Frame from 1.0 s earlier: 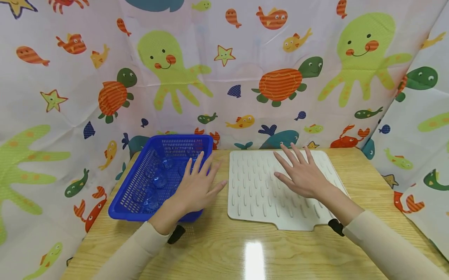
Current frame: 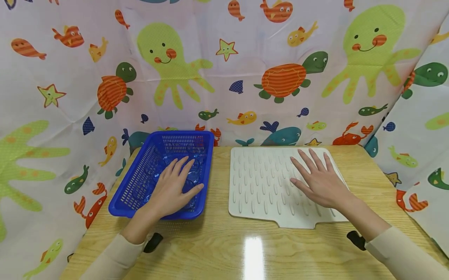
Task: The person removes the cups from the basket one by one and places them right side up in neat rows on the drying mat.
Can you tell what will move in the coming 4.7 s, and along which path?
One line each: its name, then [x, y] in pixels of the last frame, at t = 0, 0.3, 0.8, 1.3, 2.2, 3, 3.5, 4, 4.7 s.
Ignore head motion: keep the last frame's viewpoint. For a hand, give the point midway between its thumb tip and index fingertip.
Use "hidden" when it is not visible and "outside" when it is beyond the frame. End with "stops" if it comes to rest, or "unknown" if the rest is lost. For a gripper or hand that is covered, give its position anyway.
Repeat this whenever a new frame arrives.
left hand: [201, 172] [198, 173] [194, 176] [192, 179] [189, 180] [187, 183] [188, 185] stops
right hand: [292, 169] [296, 170] [307, 174] [317, 179] [332, 189] [337, 202] stops

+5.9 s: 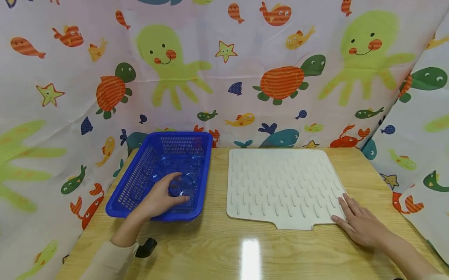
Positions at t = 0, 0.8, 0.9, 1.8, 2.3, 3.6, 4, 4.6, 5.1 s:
clear blue glass cup: [180, 188] [180, 185] [180, 185] [182, 182] [183, 180] [190, 170] [194, 168] [204, 165] [215, 163]
left hand: [188, 184] [187, 182] [187, 181] [191, 176] [192, 176] [197, 164] [202, 161] [210, 159] [221, 157]

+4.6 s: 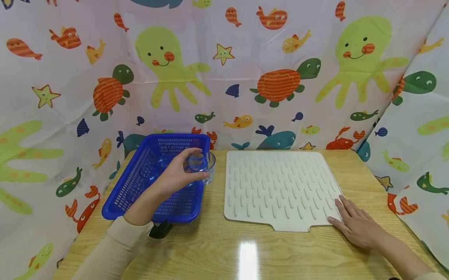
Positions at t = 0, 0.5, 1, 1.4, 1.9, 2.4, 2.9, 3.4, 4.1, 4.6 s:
clear blue glass cup: [201, 166] [213, 164] [219, 162] [226, 161] [235, 159] [244, 156] [248, 153] [256, 149] [267, 149] [272, 151]
left hand: [208, 161] [219, 159] [225, 157] [232, 157] [240, 154] [249, 152] [253, 148] [261, 144] [271, 143] [275, 146]

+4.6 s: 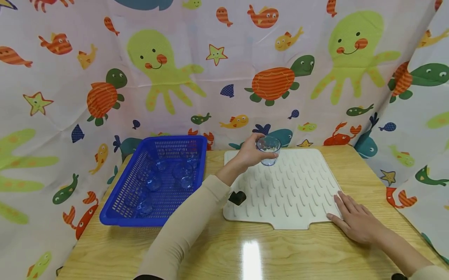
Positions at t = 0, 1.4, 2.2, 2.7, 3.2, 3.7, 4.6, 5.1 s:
clear blue glass cup: [268, 150] [278, 148] [285, 151] [291, 153] stops
left hand: [272, 144] [282, 143] [287, 146] [294, 148] [295, 148] [295, 147] [288, 148] [286, 154]

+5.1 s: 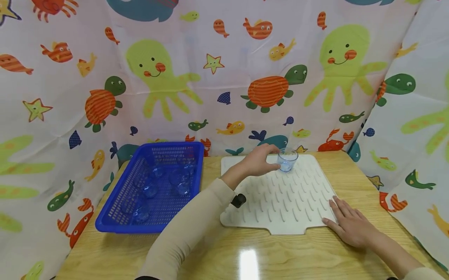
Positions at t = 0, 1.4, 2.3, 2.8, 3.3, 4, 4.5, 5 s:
left hand: [282, 159] [243, 169] [197, 178] [170, 180] [153, 186] [141, 191] [139, 192] [137, 195]

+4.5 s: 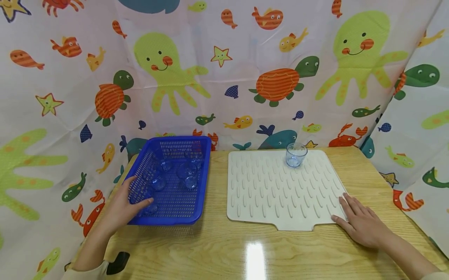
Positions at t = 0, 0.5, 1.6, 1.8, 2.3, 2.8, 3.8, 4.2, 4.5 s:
clear blue glass cup: [145, 199] [145, 199] [147, 200] [148, 200] [150, 198] [151, 192] [155, 186] [158, 184] [159, 183]
left hand: [147, 186] [145, 188] [149, 194] [150, 195] [155, 192] [157, 186] [163, 180] [166, 178] [167, 176]

